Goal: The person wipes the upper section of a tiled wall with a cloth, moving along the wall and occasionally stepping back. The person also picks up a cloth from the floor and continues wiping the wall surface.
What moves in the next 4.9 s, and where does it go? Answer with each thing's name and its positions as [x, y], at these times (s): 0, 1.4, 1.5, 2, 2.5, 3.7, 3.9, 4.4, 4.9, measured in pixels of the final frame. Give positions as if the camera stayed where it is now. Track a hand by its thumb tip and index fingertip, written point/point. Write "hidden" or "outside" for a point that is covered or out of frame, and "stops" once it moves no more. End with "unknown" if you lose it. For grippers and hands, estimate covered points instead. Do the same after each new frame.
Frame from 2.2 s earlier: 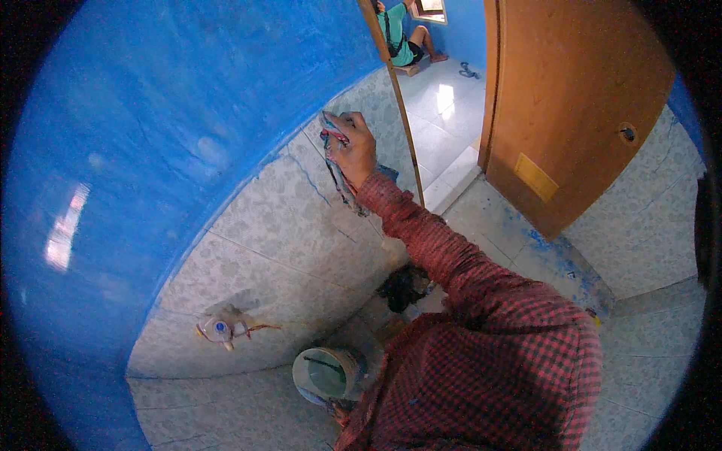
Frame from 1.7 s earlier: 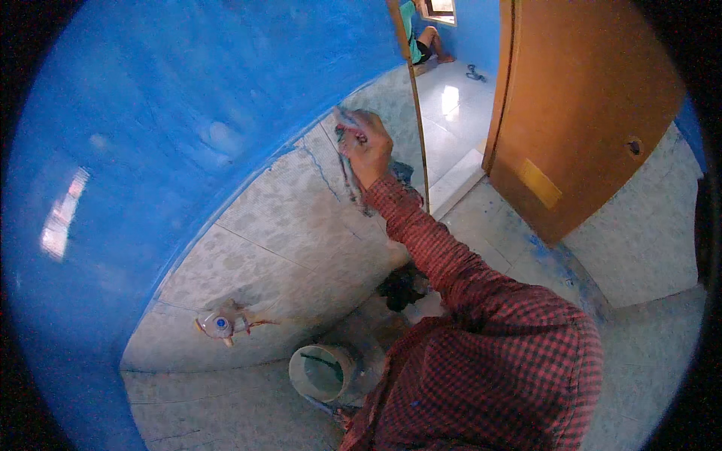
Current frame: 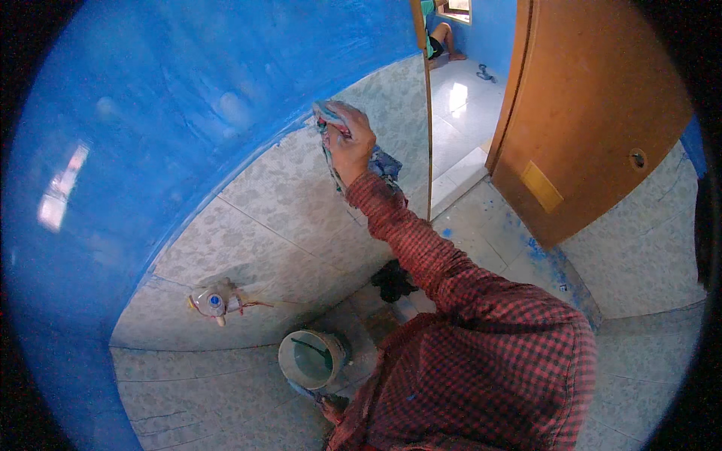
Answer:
patterned multicolored cloth: [333, 126] [282, 158] [281, 161] [273, 200] [348, 216] [355, 245] [355, 244] [351, 250] [355, 259]
blue paintbrush with grey rag around its handle: [309, 393] [311, 397] [312, 397] [310, 395] [313, 392] [298, 275] [317, 264] [287, 259] [300, 240]
left hand: [325, 392]/[325, 393] [324, 401]/[325, 400] [326, 401]/[327, 401] [329, 399]/[329, 399] [351, 392]/[331, 389] [317, 289]/[328, 282] [333, 290]/[342, 278] [307, 273]/[325, 248] [314, 273]/[336, 262]
right hand: [334, 125]/[333, 106] [284, 161]/[279, 141] [284, 162]/[278, 142] [272, 180]/[265, 158] [344, 169]/[335, 155] [341, 227]/[331, 233] [340, 223]/[325, 227] [347, 219]/[337, 203] [358, 283]/[353, 242]

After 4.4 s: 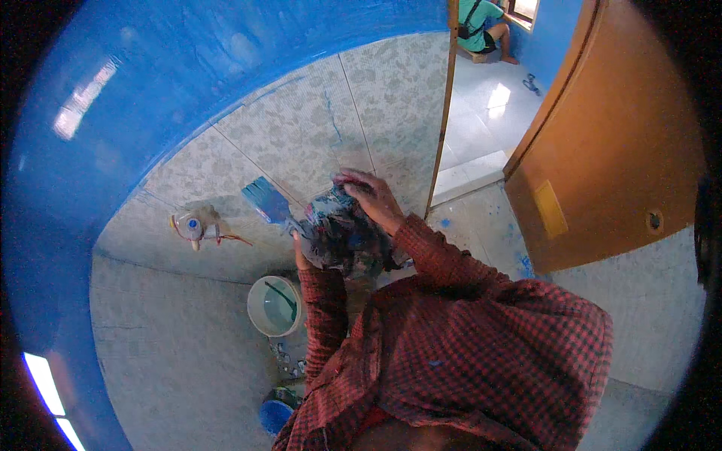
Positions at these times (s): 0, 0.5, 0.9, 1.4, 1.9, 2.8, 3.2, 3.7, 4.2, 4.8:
patterned multicolored cloth: [342, 220] [343, 230] [381, 178] [311, 120] [343, 125] [341, 178] [332, 181] [335, 175] [314, 156] [319, 158]
blue paintbrush with grey rag around its handle: [276, 209] [296, 194] [270, 217] [238, 260] [217, 300] [213, 302] [208, 292] [208, 292] [208, 297] [214, 297]
left hand: [292, 229]/[318, 209] [299, 231]/[324, 226] [275, 248]/[293, 246] [246, 290]/[262, 282] [229, 322]/[243, 317] [224, 325]/[235, 315] [219, 315]/[233, 311] [216, 319]/[231, 315] [215, 323]/[230, 320] [221, 320]/[237, 317]
right hand: [346, 189]/[343, 169] [337, 255]/[347, 212] [385, 171]/[406, 153] [310, 139]/[326, 118] [347, 129]/[369, 117] [347, 166]/[359, 165] [335, 174]/[350, 173] [333, 175]/[346, 170] [316, 158]/[337, 150] [323, 164]/[349, 157]

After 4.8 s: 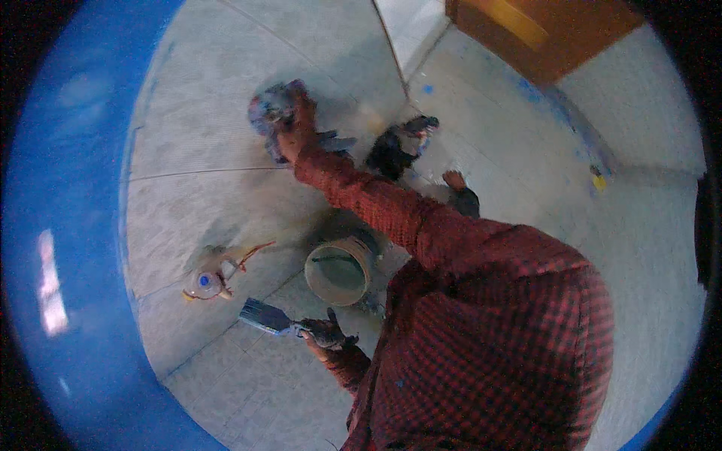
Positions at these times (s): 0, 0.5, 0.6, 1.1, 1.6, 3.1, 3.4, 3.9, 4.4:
patterned multicolored cloth: [274, 110] [244, 38] [234, 45] [221, 10] [223, 30] [175, 151] [159, 157] [155, 160] [153, 179]
blue paintbrush with grey rag around its handle: [274, 321] [280, 343] [276, 341] [275, 336] [273, 320] [278, 343] [284, 341] [284, 343] [287, 352]
left hand: [295, 338]/[308, 324] [303, 353]/[310, 333] [302, 353]/[307, 332] [302, 348]/[310, 324] [308, 337]/[304, 317] [311, 352]/[308, 337] [314, 343]/[309, 332] [310, 346]/[306, 333] [309, 355]/[309, 339]
right hand: [283, 113]/[306, 87] [238, 65]/[261, 14] [228, 67]/[250, 17] [211, 28]/outside [220, 52]/outside [190, 172]/[147, 188] [158, 187]/[131, 217] [156, 195]/[138, 218] [156, 211]/[145, 240]

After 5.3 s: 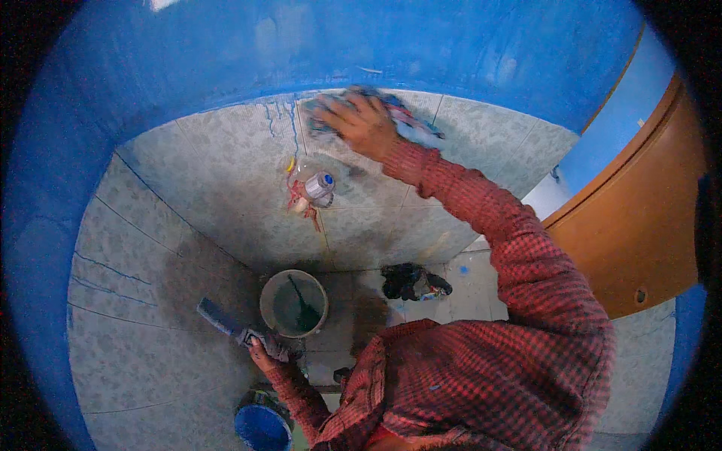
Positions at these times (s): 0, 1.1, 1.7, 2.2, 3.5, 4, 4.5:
patterned multicolored cloth: [378, 110] [337, 112] [388, 122] [401, 132] [331, 129] [326, 140] [298, 137]
blue paintbrush with grey rag around its handle: [227, 325] [223, 345] [240, 382] [253, 420] [220, 348] [211, 316] [206, 298]
left hand: [251, 338]/[259, 328] [259, 364]/[252, 356] [264, 392]/[264, 377] [277, 423]/[282, 413] [255, 368]/[240, 361] [250, 350]/[232, 340] [245, 338]/[226, 325]
right hand: [338, 126]/[315, 110] [334, 129]/[311, 105] [399, 132]/[379, 113] [397, 139]/[379, 123] [334, 132]/[300, 130] [337, 134]/[298, 129] [313, 135]/[273, 129]

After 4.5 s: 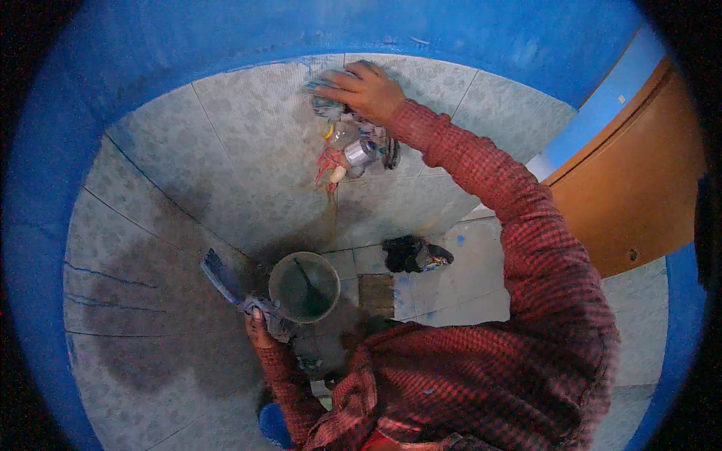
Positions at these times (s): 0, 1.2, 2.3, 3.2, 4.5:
patterned multicolored cloth: [342, 99] [451, 165] [454, 206] [400, 121] [378, 107]
blue paintbrush with grey rag around its handle: [229, 284] [294, 115] [292, 99] [263, 219] [256, 296]
left hand: [279, 324]/[254, 312] [305, 151]/[303, 151] [300, 135]/[310, 135] [282, 250]/[287, 242] [282, 331]/[271, 319]
right hand: [355, 99]/[317, 89] [460, 141]/[461, 119] [465, 186]/[469, 171] [405, 119]/[391, 95] [375, 94]/[347, 87]

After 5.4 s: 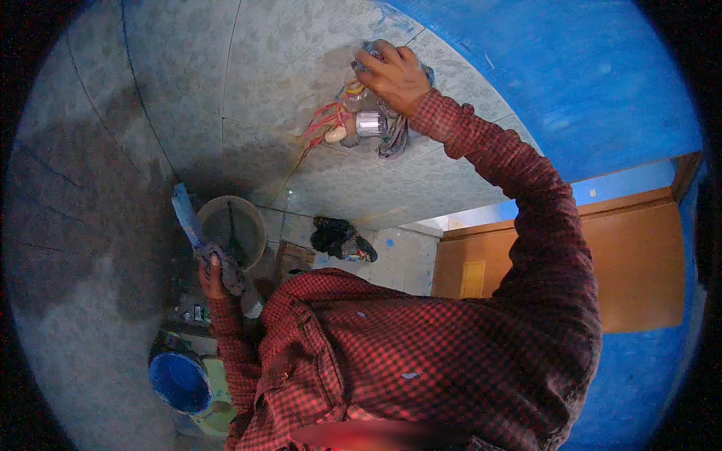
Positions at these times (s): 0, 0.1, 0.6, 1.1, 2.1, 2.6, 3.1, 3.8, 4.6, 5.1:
patterned multicolored cloth: [391, 113] [391, 111] [382, 115] [387, 117] [393, 133] [385, 132] [390, 131] [400, 141] [418, 131] [303, 241]
blue paintbrush with grey rag around its handle: [192, 223] [193, 223] [225, 212] [207, 201] [276, 97] [281, 94] [238, 136] [176, 215] [161, 220] [241, 164]
left hand: [222, 268]/[206, 256] [217, 260]/[211, 252] [249, 253]/[235, 243] [234, 241]/[224, 231] [299, 134]/[303, 132] [301, 130]/[308, 128] [262, 173]/[263, 166] [200, 241]/[205, 228] [186, 248]/[202, 237] [243, 211]/[261, 204]
right hand: [374, 79]/[360, 71] [371, 79]/[355, 69] [369, 76]/[354, 63] [369, 78]/[355, 66] [389, 89]/[382, 72] [369, 79]/[366, 64] [385, 92]/[378, 85] [410, 108]/[411, 98] [448, 106]/[457, 100] [329, 181]/[318, 176]

